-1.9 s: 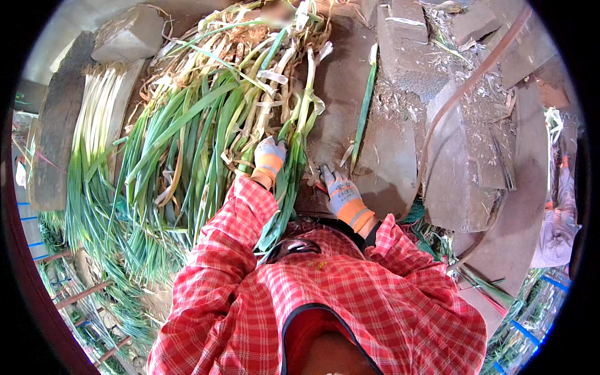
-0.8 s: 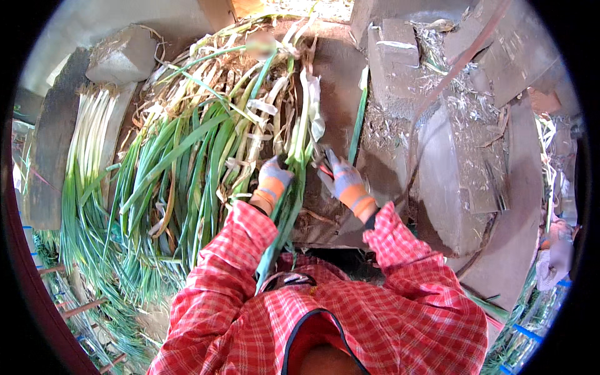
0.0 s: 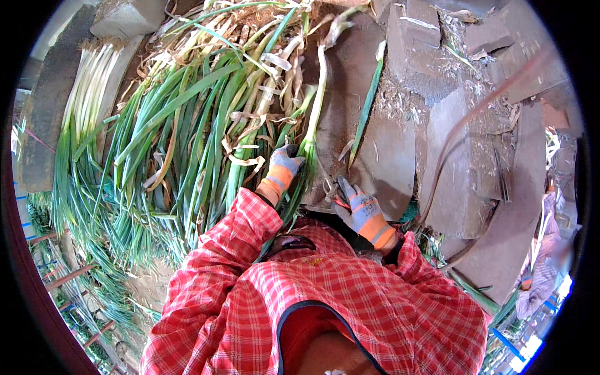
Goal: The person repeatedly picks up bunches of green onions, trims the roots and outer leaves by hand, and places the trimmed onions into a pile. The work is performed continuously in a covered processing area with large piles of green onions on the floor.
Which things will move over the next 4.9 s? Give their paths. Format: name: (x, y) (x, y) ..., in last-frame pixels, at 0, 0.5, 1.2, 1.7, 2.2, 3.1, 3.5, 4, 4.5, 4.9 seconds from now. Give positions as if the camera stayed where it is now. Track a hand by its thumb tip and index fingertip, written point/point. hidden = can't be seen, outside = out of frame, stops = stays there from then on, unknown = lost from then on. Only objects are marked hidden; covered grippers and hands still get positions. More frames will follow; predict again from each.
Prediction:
red-handled air blow gun: (333, 192) (332, 155) (309, 153) (292, 186) (289, 183) (295, 58) (294, 166) (293, 163) (288, 65) (324, 125)
slender green onion: (308, 142) (307, 143) (318, 150) stops
thick green onion: hidden hidden (244, 135) (244, 135) (243, 137) (252, 126) (260, 118) (264, 125) (261, 105) (260, 109)
left hand: (304, 159)/(300, 150) (305, 159)/(298, 148) (255, 165)/(234, 135) (187, 76)/(184, 70) (242, 155)/(227, 136) (252, 143)/(248, 134) (258, 128)/(257, 121) (262, 133)/(253, 117) (263, 139)/(255, 117) (247, 126)/(244, 123)
right hand: (336, 208)/(344, 178) (330, 164)/(342, 139) (311, 164)/(318, 135) (296, 196)/(300, 165) (291, 197)/(295, 163) (290, 60)/(299, 56) (296, 183)/(305, 149) (295, 177)/(303, 148) (285, 74)/(296, 65) (327, 139)/(334, 115)

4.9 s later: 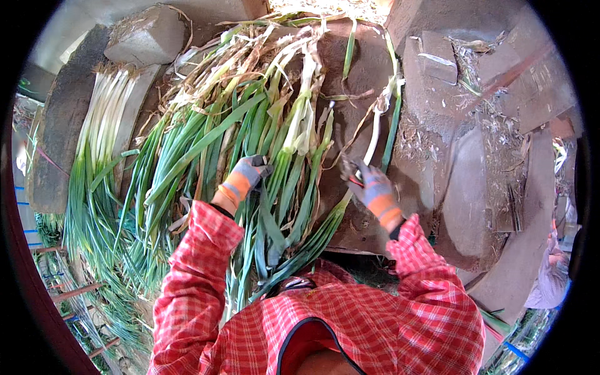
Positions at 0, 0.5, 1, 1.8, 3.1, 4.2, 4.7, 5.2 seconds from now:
red-handled air blow gun: (349, 172) (375, 184) stops
slender green onion: (348, 197) (348, 197) (348, 197) (348, 197) (348, 197) (355, 173) (335, 157) (217, 241)
thick green onion: (285, 155) (291, 157) (280, 174) (257, 178) (203, 241) (281, 176) (324, 157) (194, 250)
peeled onion leaves and skins: hidden hidden hidden (302, 181) (342, 88) (342, 88) (390, 27) (367, 43)
left hand: (272, 170)/(269, 167) (289, 166)/(280, 150) (270, 194)/(271, 172) (261, 197)/(258, 183) (202, 262)/(191, 241) (292, 191)/(295, 180) (335, 169)/(336, 164) (207, 284)/(204, 265)
right hand: (351, 184)/(358, 160) (378, 186)/(394, 169) (286, 147)/(278, 151) (329, 133)/(329, 118) (296, 122)/(272, 78) (364, 125)/(369, 125) (389, 64)/(377, 64) (376, 56)/(379, 58)

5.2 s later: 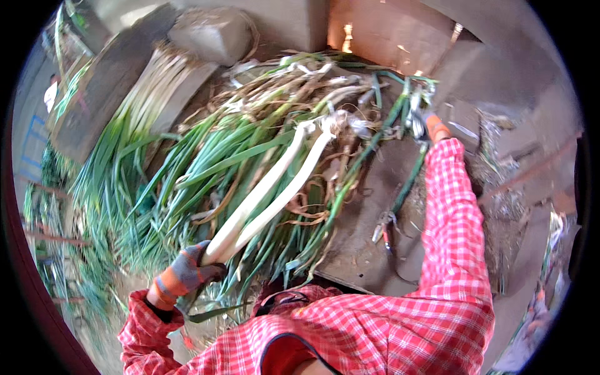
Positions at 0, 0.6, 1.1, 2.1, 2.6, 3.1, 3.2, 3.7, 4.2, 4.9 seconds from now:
red-handled air blow gun: (385, 232) (385, 232) (385, 232) (385, 232) (385, 232) (380, 211) (380, 217) (360, 269) (350, 264) (354, 172)
slender green onion: (242, 239) (150, 179) (96, 108) hidden hidden hidden hidden hidden hidden hidden
thick green onion: (225, 239) (134, 179) (86, 116) hidden hidden hidden hidden hidden hidden hidden
slender green onion: hidden hidden hidden hidden hidden (350, 204) (352, 210) (339, 219) (334, 216) (337, 211)
peeled onion leaves and skins: (412, 103) (402, 114) (402, 114) (402, 114) (417, 116) (431, 129) stops
left hand: (224, 273)/(225, 255) (130, 205)/(128, 190) (82, 141)/(80, 127) (354, 197)/(351, 164) (386, 96)/(386, 93) (333, 233)/(333, 204) (335, 237)/(338, 211) (318, 238)/(327, 219) stops
right hand: (418, 117)/(419, 119) (266, 92)/(267, 86) (403, 180)/(418, 162) (381, 266)/(401, 255) (374, 241)/(396, 220) (376, 225)/(390, 204) (377, 228)/(388, 206) (358, 278)/(361, 254) (353, 271)/(351, 247) (351, 180)/(358, 159)

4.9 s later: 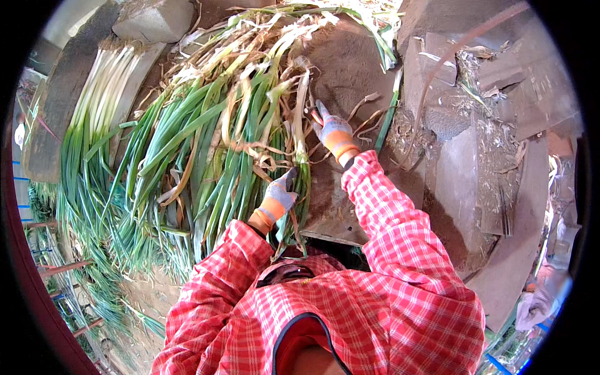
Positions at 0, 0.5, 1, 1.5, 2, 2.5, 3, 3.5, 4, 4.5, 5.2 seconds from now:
red-handled air blow gun: (312, 113) (329, 174) (350, 216) (340, 223) (338, 210) (304, 207) (336, 202) (354, 189) (330, 172) (323, 134) (360, 160)
slender green onion: (301, 159) (320, 182) (316, 180) (313, 174) (329, 188) (339, 199) stops
slender green onion: hidden hidden hidden hidden hidden (252, 132) (294, 129) (312, 129) (308, 132) (308, 131) (305, 136)
left hand: (296, 196)/(296, 170) (321, 192)/(323, 188) (321, 189)/(308, 178) (318, 189)/(302, 173) (323, 211)/(316, 193) (254, 202)/(242, 176) (285, 168)/(272, 148) (293, 156)/(282, 129) (298, 179)/(300, 150) (298, 180)/(298, 151) (286, 183)/(293, 156)
right hand: (314, 126)/(318, 103) (331, 185)/(335, 157) (352, 222)/(354, 195) (345, 231)/(343, 204) (342, 218)/(343, 190) (313, 216)/(307, 187) (336, 208)/(340, 177) (351, 199)/(356, 173) (332, 184)/(332, 157) (324, 145)/(327, 123) (359, 175)/(367, 150)

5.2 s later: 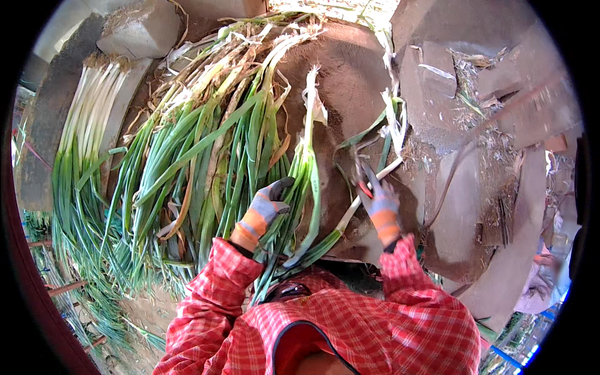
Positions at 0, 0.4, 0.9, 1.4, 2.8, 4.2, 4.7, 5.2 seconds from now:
red-handled air blow gun: (362, 183) (355, 189) (347, 196) (338, 204) (338, 204) (338, 204) (397, 241) (423, 226)
slender green onion: (340, 228) (340, 228) (337, 231) (325, 221) (19, 228) hidden hidden hidden
slender green onion: (304, 159) (306, 178) (274, 163) (278, 171) hidden hidden hidden hidden
left hand: (288, 209)/(293, 181) (284, 231)/(293, 204) (289, 160)/(290, 158) (293, 159)/(297, 155) unknown
right hand: (359, 194)/(367, 169) (321, 180)/(325, 171) (334, 163)/(346, 165) (319, 95)/(317, 97) (193, 282)/(190, 274) (351, 217)/(366, 196) (393, 261)/(402, 259) (408, 248)/(409, 243)

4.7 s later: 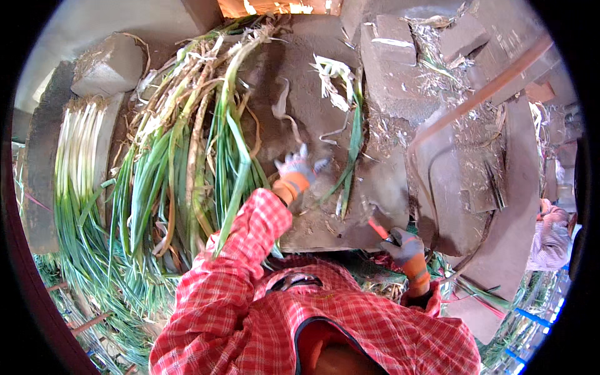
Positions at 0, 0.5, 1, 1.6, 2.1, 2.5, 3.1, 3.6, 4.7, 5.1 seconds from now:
red-handled air blow gun: (375, 223) (393, 204) (308, 257) (358, 255) (321, 217) (293, 185) (259, 148) (287, 198) (300, 134) (328, 79)
leafy green onion: (226, 103) (226, 103) (226, 103) (226, 103) (226, 103) (226, 103) (226, 103) (266, 132) (282, 141) (291, 134)
heap of untrimmed green onions: (178, 159) (178, 159) (178, 159) (178, 159) (178, 159) (183, 178) (202, 155) (219, 179) (196, 174) (196, 174)
left hand: (324, 170)/(301, 146) (325, 63)/(319, 47) (305, 232)/(310, 228) (191, 262)/(188, 239) (262, 230)/(251, 202) (202, 117)/(186, 102) (162, 125)/(149, 124) (192, 136)/(178, 123) (294, 190)/(285, 164) (301, 186)/(294, 165)
right hand: (380, 244)/(390, 240) (390, 228)/(391, 224) (321, 263)/(322, 227) (371, 248)/(377, 232) (339, 206)/(349, 194) (296, 186)/(308, 174) (266, 148)/(274, 138) (293, 198)/(303, 185) (296, 138)/(310, 122) (323, 81)/(333, 82)

